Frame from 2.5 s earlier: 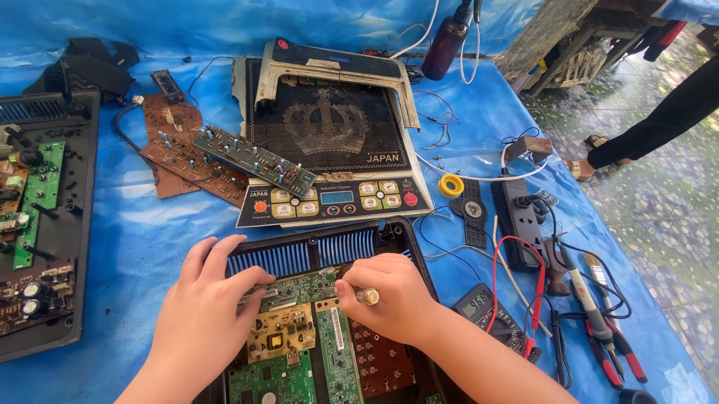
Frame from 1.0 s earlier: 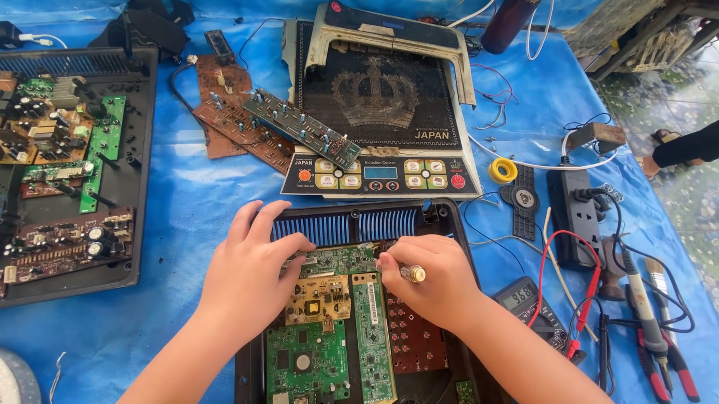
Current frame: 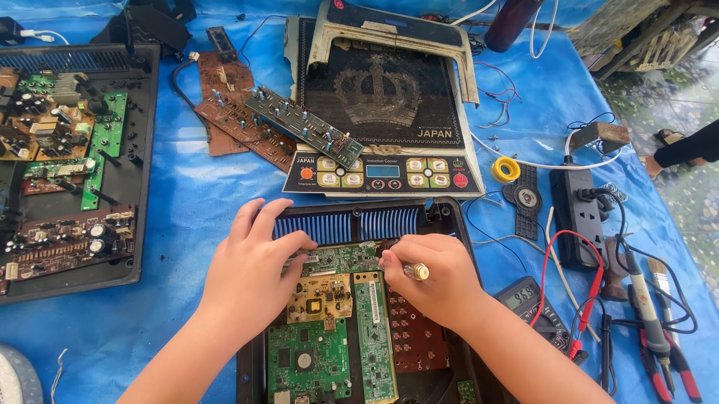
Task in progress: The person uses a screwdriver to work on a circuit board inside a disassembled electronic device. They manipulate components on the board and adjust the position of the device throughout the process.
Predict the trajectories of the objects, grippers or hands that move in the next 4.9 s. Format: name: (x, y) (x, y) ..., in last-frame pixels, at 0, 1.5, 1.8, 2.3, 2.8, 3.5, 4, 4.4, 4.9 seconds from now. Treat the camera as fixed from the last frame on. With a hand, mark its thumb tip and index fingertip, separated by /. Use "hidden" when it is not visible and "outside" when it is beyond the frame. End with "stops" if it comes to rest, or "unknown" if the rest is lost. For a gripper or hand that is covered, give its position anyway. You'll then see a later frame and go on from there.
metal precision screwdriver with gold cap: (407, 269) (406, 268) (407, 268) (407, 268) (411, 262) (408, 267) (400, 298) (400, 300) (404, 290)
right hand: (385, 255)/(394, 271) (381, 257)/(389, 269) (382, 257)/(390, 269) (383, 256)/(392, 270) (389, 249)/(400, 267) (383, 255)/(396, 267) (377, 283)/(382, 286) (376, 283)/(380, 285) (379, 274)/(388, 282)

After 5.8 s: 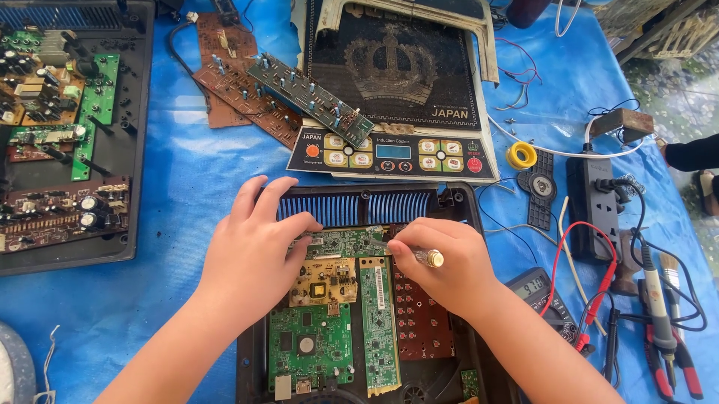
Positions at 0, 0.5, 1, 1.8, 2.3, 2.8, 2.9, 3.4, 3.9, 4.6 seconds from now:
metal precision screwdriver with gold cap: (418, 255) (420, 254) (419, 252) (424, 232) stops
right hand: (392, 243)/(399, 252) (394, 242)/(403, 253) (395, 240)/(402, 252) (402, 219)/(406, 238) (403, 219)/(405, 238) stops

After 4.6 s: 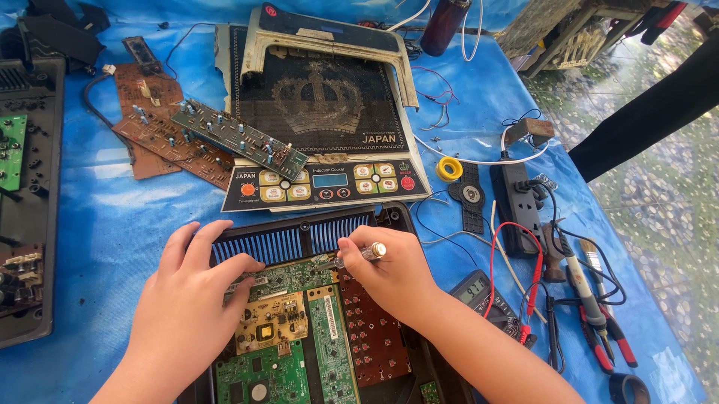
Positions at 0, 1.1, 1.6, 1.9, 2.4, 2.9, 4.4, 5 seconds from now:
metal precision screwdriver with gold cap: (363, 255) (362, 255) (361, 256) (362, 256) (362, 257) (364, 261) (359, 272) (359, 273)
right hand: (343, 242)/(346, 262) (343, 243)/(351, 266) (342, 245)/(347, 265) (341, 246)/(346, 265) (342, 248)/(347, 265) (344, 249)/(348, 269) (337, 261)/(342, 277) (337, 261)/(344, 278)

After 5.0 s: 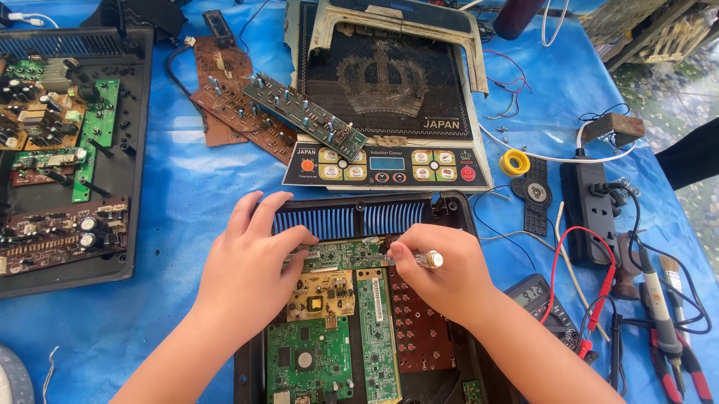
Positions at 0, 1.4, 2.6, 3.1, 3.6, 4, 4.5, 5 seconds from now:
metal precision screwdriver with gold cap: (417, 259) (411, 270) (413, 287) (407, 280) (411, 277) (406, 291) stops
right hand: (396, 244)/(400, 262) (385, 260)/(390, 269) (388, 276)/(389, 283) (376, 272)/(380, 274) (383, 265)/(388, 271) (377, 280)/(382, 281) (379, 286)/(380, 288) (373, 286)/(377, 283)

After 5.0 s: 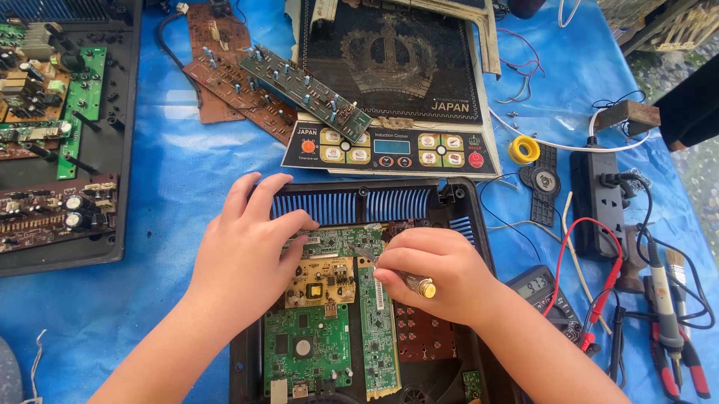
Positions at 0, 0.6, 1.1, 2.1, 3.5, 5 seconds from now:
right hand: (377, 275)/(381, 272) (379, 272)/(384, 275) (383, 272)/(388, 276) (392, 263)/(393, 269) (374, 278)/(379, 269) (369, 287)/(376, 274)

